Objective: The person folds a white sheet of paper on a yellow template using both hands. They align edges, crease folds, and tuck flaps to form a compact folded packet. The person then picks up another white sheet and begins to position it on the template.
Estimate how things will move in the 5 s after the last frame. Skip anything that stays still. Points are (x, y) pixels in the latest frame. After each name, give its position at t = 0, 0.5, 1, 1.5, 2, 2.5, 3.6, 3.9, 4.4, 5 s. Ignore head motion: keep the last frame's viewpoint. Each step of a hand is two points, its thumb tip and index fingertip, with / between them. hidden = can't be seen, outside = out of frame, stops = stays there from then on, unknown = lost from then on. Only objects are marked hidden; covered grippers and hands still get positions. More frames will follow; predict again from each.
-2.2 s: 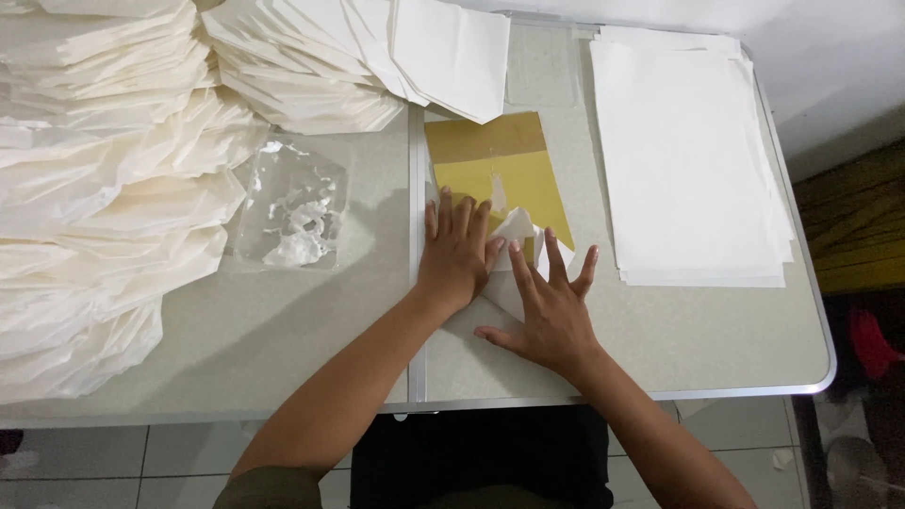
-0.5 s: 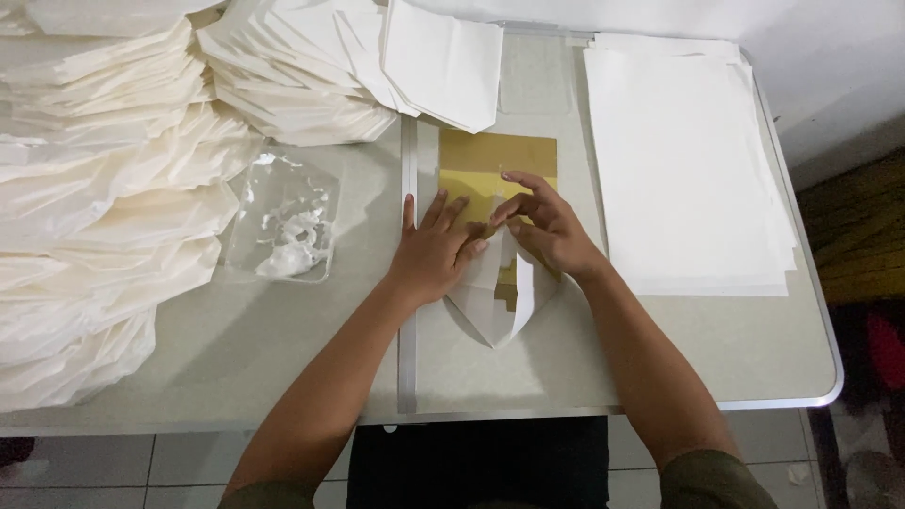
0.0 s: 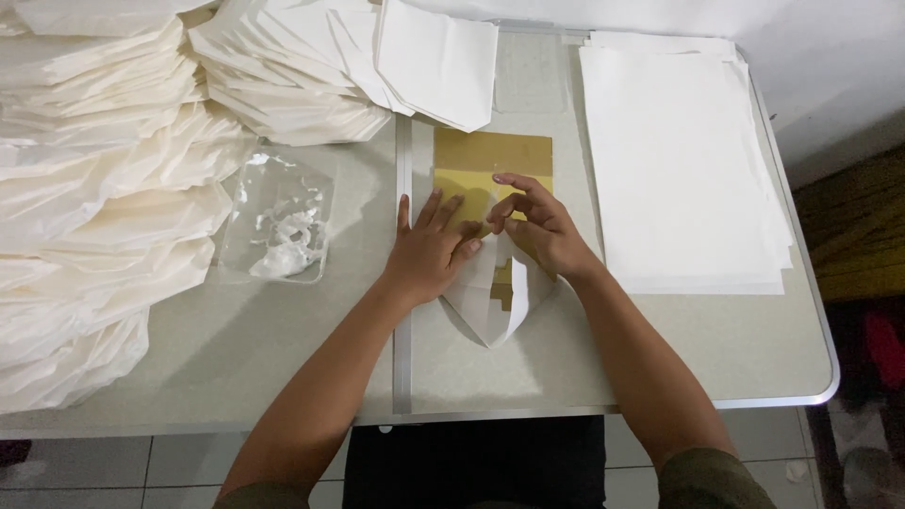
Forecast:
right hand: (510, 225)/(495, 178) (496, 231)/(498, 174) (495, 222)/(502, 176) (515, 228)/(504, 183) (514, 214)/(507, 183) (515, 216)/(515, 180) (515, 240)/(516, 181) (510, 225)/(517, 171) (508, 216)/(500, 176) (511, 224)/(514, 179)

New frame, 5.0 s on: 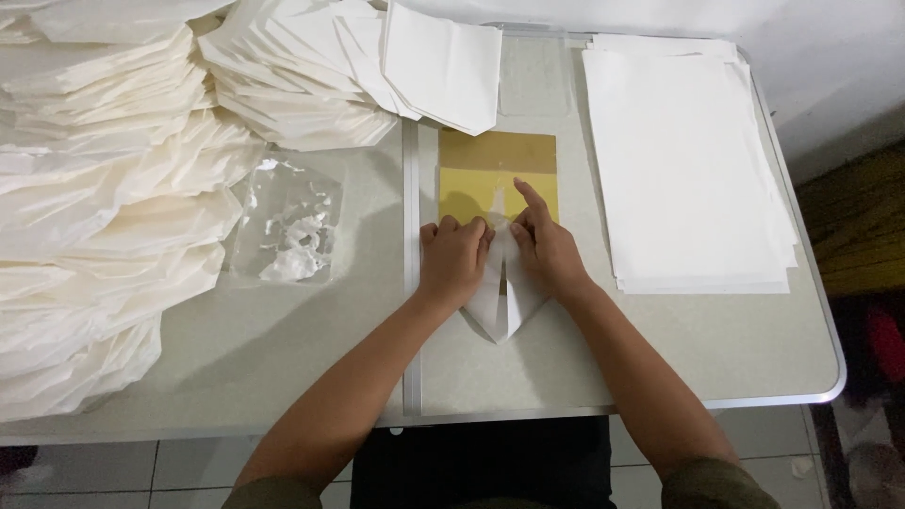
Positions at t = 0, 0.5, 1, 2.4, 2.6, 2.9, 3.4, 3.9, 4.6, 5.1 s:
folded white paper: (499, 279) (499, 280) (498, 278) (501, 275) (505, 269) (507, 264) (502, 262) stops
left hand: (486, 237)/(484, 245) (487, 237)/(482, 239) (488, 229)/(491, 227) (490, 239)/(491, 234) (487, 240)/(485, 213) (481, 240)/(478, 209) (469, 238)/(479, 200) (468, 244)/(484, 218) stops
right hand: (517, 226)/(520, 182) (510, 221)/(506, 180) (507, 226)/(513, 176) (505, 219)/(503, 183) (511, 210)/(506, 181) (514, 205)/(504, 178) (516, 210)/(523, 171) (507, 216)/(518, 175) (506, 214)/(490, 184) (496, 236)/(493, 192)

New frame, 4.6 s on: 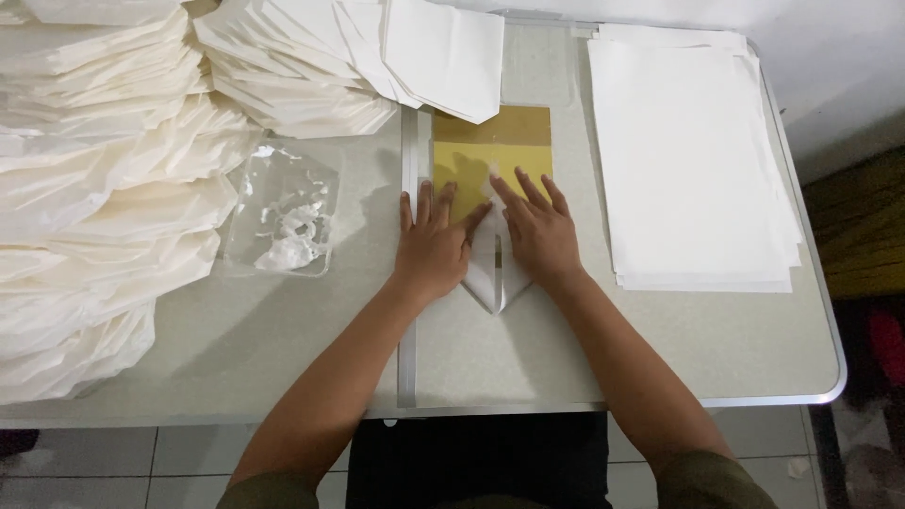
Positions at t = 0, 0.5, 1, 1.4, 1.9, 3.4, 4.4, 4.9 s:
left hand: (465, 239)/(487, 207) (468, 237)/(483, 206) (475, 252)/(477, 207) (472, 248)/(470, 206) (480, 252)/(480, 208) (474, 250)/(476, 205) (471, 276)/(463, 219) (489, 303)/(469, 224)
right hand: (506, 207)/(490, 176) (495, 229)/(493, 184) (481, 241)/(489, 192) (509, 217)/(518, 175) (510, 222)/(524, 180) (511, 243)/(493, 209) (482, 216)/(465, 178) (481, 216)/(464, 180)

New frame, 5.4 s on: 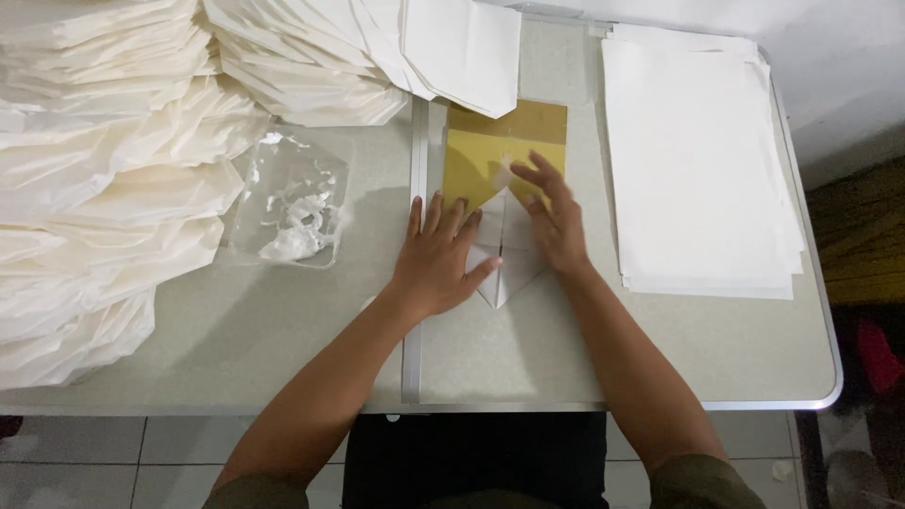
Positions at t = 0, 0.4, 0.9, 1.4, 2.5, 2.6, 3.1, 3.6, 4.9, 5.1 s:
folded white paper: (502, 249) (498, 250) (490, 267) (490, 268) (491, 267) (490, 270) (493, 272) stops
yellow cardboard template: (505, 167) (504, 169) (492, 181) (490, 181) (487, 177) (487, 177) (490, 178) stops
left hand: (499, 262)/(477, 215) (471, 223)/(473, 217) (464, 239)/(464, 228) (466, 237)/(468, 229) (459, 239)/(465, 233) (458, 239)/(466, 235) (459, 245)/(471, 239) (469, 253)/(477, 250) (475, 254)/(476, 260) (476, 258)/(479, 261)
right hand: (530, 196)/(531, 152) (514, 231)/(526, 169) (504, 247)/(513, 173) (506, 247)/(510, 173) (507, 244)/(498, 196) (506, 243)/(494, 198) (509, 242)/(489, 212) (513, 253)/(505, 226) (503, 270)/(499, 241) (505, 272)/(499, 245)

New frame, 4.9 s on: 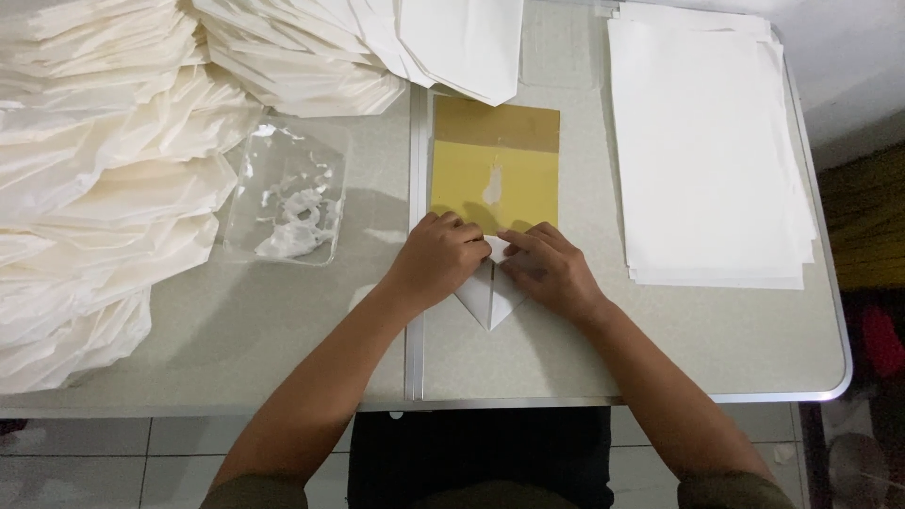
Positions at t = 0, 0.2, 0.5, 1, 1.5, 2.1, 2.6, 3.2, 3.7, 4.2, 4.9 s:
left hand: (476, 248)/(477, 254) (477, 252)/(480, 255) (479, 250)/(481, 250) (481, 251)/(485, 246) (481, 250)/(483, 250) (483, 268)/(482, 270) (493, 261)/(486, 263) (492, 265)/(481, 275) (468, 260)/(488, 226) (475, 259)/(479, 259) (487, 261)/(483, 258)
right hand: (506, 264)/(501, 235) (507, 266)/(501, 239) (508, 259)/(498, 238) (513, 255)/(508, 224) (516, 256)/(520, 206) (510, 271)/(503, 223) (513, 271)/(512, 214) (518, 266)/(516, 206) (507, 270)/(494, 250) (503, 273)/(494, 242) (505, 261)/(501, 209)

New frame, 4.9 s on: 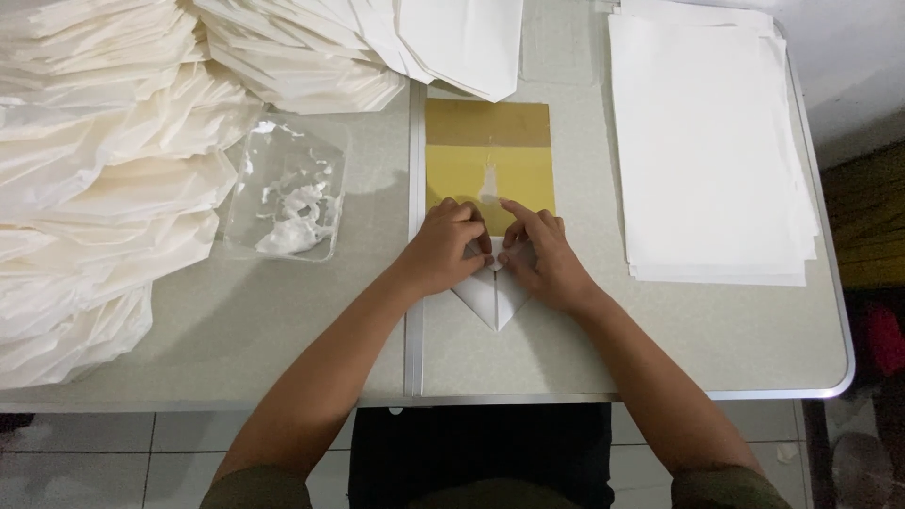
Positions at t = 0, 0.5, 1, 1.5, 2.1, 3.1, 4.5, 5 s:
folded white paper: (496, 274) (495, 274) (495, 274) (497, 274) (497, 274) (496, 273) (481, 290) (505, 270)
left hand: (487, 258)/(483, 254) (488, 252)/(485, 251) (491, 250)/(478, 248) (492, 255)/(479, 247) (489, 260)/(485, 244) (492, 267)/(488, 228) (377, 193)/(340, 184) (457, 219)/(465, 182)
right hand: (505, 257)/(501, 206) (508, 270)/(500, 213) (498, 263)/(489, 239) (504, 263)/(490, 237) (510, 238)/(521, 187) (504, 257)/(512, 196) (379, 250)/(323, 228) (355, 252)/(335, 252)

